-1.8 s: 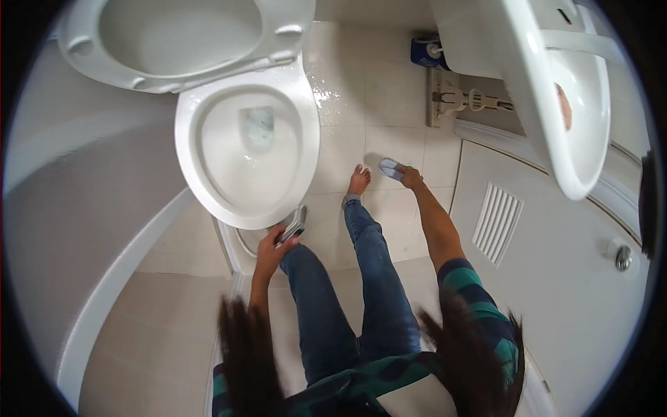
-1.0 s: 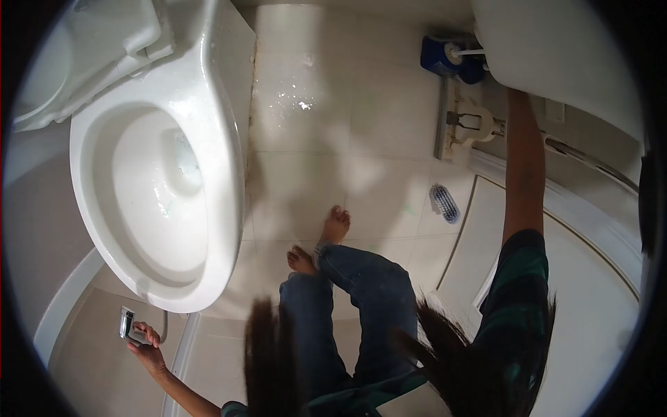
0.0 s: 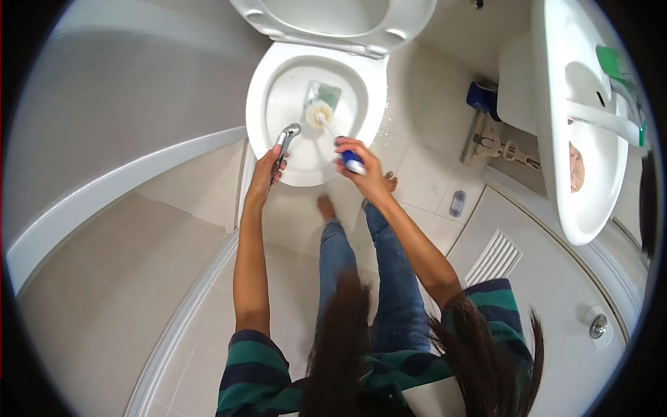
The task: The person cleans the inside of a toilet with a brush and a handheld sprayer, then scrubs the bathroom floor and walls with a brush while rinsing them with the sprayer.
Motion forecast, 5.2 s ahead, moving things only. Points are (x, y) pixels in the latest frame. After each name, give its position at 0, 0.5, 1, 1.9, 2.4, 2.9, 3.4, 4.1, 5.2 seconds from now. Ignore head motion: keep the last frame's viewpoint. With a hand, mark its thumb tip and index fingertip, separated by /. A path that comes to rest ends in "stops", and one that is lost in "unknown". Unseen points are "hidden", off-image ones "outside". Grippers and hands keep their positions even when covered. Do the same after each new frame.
chrome handheld sprayer: (283, 143) (265, 147) (259, 135) (245, 127) (255, 121) (248, 123) (236, 122) (249, 133) (250, 133)
blue and white toilet brush: (335, 136) (301, 124) (278, 154) (241, 91) (279, 157) (312, 90) (301, 71) (294, 128) (308, 107)
left hand: (279, 146)/(288, 159) (260, 153)/(264, 166) (257, 139)/(261, 152) (240, 131)/(246, 145) (251, 125)/(258, 138) (239, 126)/(256, 142) (226, 124)/(245, 140) (239, 136)/(249, 150) (240, 138)/(248, 152)
right hand: (341, 166)/(340, 148) (331, 152)/(334, 147) (308, 182)/(317, 164) (279, 94)/(282, 95) (308, 191)/(311, 157) (371, 106)/(364, 89) (357, 87)/(356, 82) (316, 148)/(321, 131) (321, 124)/(326, 107)

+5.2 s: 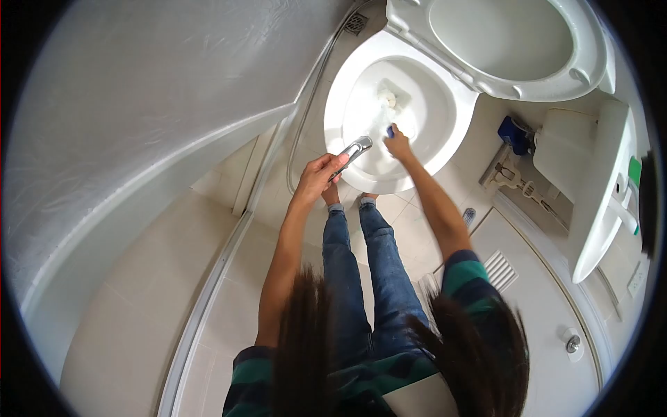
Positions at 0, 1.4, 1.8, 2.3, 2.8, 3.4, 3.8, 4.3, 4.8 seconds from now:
chrome handheld sprayer: (355, 150) (354, 149) (351, 148) (338, 130) (327, 115) (353, 124) (369, 132) (367, 134) (354, 138)
blue and white toilet brush: (390, 122) (401, 142) (390, 128) (393, 121) (440, 144) (393, 121) (396, 119) (384, 125) (413, 113)
left hand: (345, 155)/(344, 170) (347, 154)/(344, 168) (340, 151)/(339, 165) (333, 132)/(336, 149) (321, 120)/(324, 138) (347, 132)/(343, 145) (367, 141)/(359, 154) (363, 145)/(356, 159) (351, 150)/(345, 163)
right hand: (387, 137)/(393, 120) (417, 168)/(409, 144) (400, 132)/(392, 132) (403, 152)/(400, 125) (434, 173)/(442, 154) (382, 146)/(394, 128) (391, 132)/(391, 124) (382, 156)/(388, 131) (426, 135)/(415, 117)

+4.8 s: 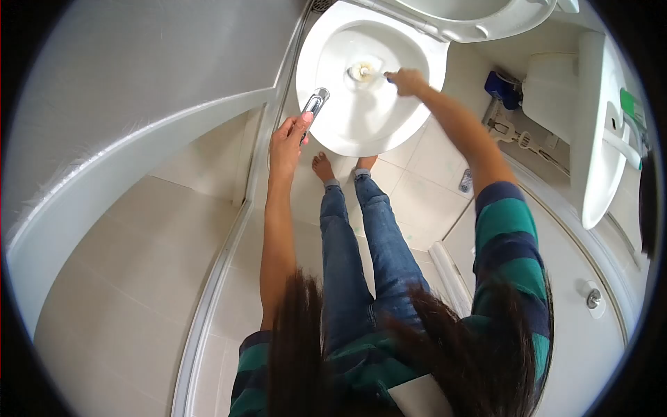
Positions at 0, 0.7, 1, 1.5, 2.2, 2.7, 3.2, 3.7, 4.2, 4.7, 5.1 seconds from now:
chrome handheld sprayer: (314, 105) (319, 114) (314, 112) (304, 127) (304, 109) (305, 84) (349, 73) (335, 89) (354, 99) (305, 72) (364, 85)
blue and white toilet brush: (382, 75) (394, 130) (369, 129) (351, 138) (420, 71) (364, 120) (425, 69) (397, 130) (357, 132) (402, 127) (412, 95)
left hand: (311, 116)/(312, 131) (311, 124)/(316, 139) (303, 120)/(322, 134) (296, 129)/(303, 148) (297, 113)/(302, 131) (299, 79)/(307, 104) (344, 76)/(349, 98) (333, 94)/(331, 111) (352, 100)/(345, 118) (293, 84)/(302, 93) (357, 89)/(358, 104)
right hand: (399, 94)/(386, 79) (415, 138)/(406, 122) (398, 120)/(392, 114) (375, 147)/(375, 140) (434, 95)/(427, 84) (385, 127)/(387, 126) (424, 84)/(424, 79) (400, 155)/(400, 135) (361, 160)/(362, 138) (401, 140)/(404, 134) (410, 113)/(409, 95)

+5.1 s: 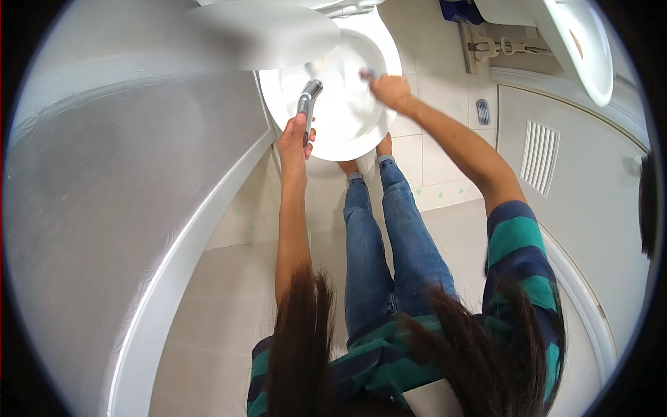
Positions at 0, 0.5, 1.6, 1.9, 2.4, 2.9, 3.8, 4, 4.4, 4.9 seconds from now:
chrome handheld sprayer: (306, 103) (273, 123) (364, 134) (385, 129) (393, 116) (296, 31) (456, 42) outside hidden (286, 32)
blue and white toilet brush: (364, 75) (361, 60) (479, 26) (474, 10) (472, 5) (472, 5) hidden hidden hidden hidden
left hand: (301, 112)/(314, 120) (267, 134)/(281, 139) (365, 145)/(359, 140) (391, 136)/(377, 136) (397, 125)/(387, 122) (291, 48)/(296, 67) outside outside outside outside
right hand: (374, 90)/(364, 75) (366, 89)/(370, 84) (480, 38)/(484, 34) (494, 18)/(495, 18) (472, 43)/(468, 42) (281, 8)/(268, 12) (476, 46)/(429, 37) outside/(375, 6) unknown

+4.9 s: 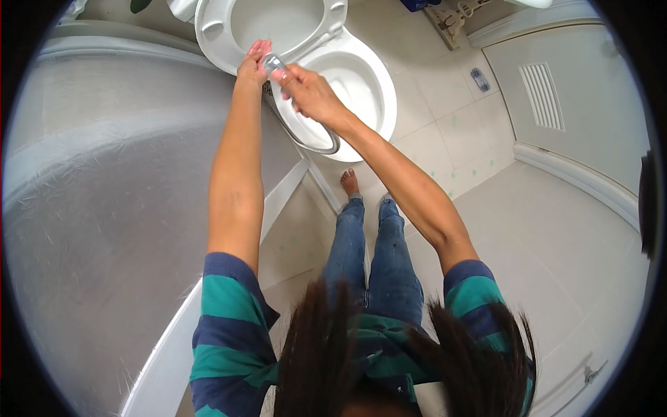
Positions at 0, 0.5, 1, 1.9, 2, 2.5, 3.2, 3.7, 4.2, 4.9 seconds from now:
chrome handheld sprayer: (275, 69) (271, 69) (266, 70) (408, 162) (381, 179) (341, 187) (301, 140) (450, 95) (408, 126) (372, 176)
white toilet seat: (273, 21) (273, 21) (273, 21) (273, 21) (273, 21) (273, 21) (270, 34) (309, 46) (333, 94) (336, 89)
left hand: (259, 49)/(261, 41) (253, 6)/(256, 2) (264, 35)/(261, 28) (243, 3)/outside (244, 4)/outside (254, 12)/outside (235, 12)/outside (276, 86)/(270, 67) (357, 145)/(351, 125) (327, 128)/(324, 119)
right hand: (275, 70)/(276, 85) (290, 10)/(289, 1) (273, 70)/(278, 82) (408, 165)/(400, 165) (382, 186)/(375, 183) (346, 198)/(344, 192) (316, 160)/(302, 144) (467, 92)/(434, 84) (419, 133)/(397, 127) (376, 183)/(368, 179)

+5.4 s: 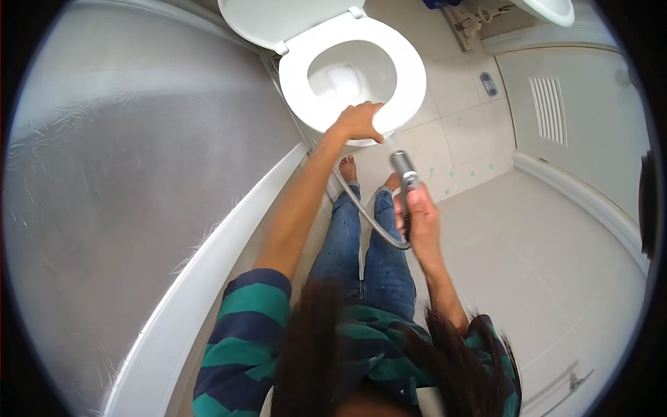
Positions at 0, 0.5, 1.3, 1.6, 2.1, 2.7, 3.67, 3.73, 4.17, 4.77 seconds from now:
chrome handheld sprayer: (407, 177) (430, 41) (325, 64) outside (385, 99) outside hidden hidden (263, 34) (410, 169)
white toilet seat: (352, 76) (353, 2) (354, 84) stops
white toilet lid: (287, 15) (287, 15) (287, 15) outside (315, 14) (321, 46) outside outside outside outside
left hand: (389, 140)/(381, 102) outside (322, 36)/(326, 36) outside (304, 59)/(300, 38) (358, 86)/(340, 52) outside/(233, 3) outside (239, 26)/(231, 33) (358, 141)/(350, 120)
right hand: (415, 190)/(400, 183) (447, 55)/(412, 48) (338, 89)/(331, 68) outside (405, 130)/(378, 113) outside/(395, 7) unknown

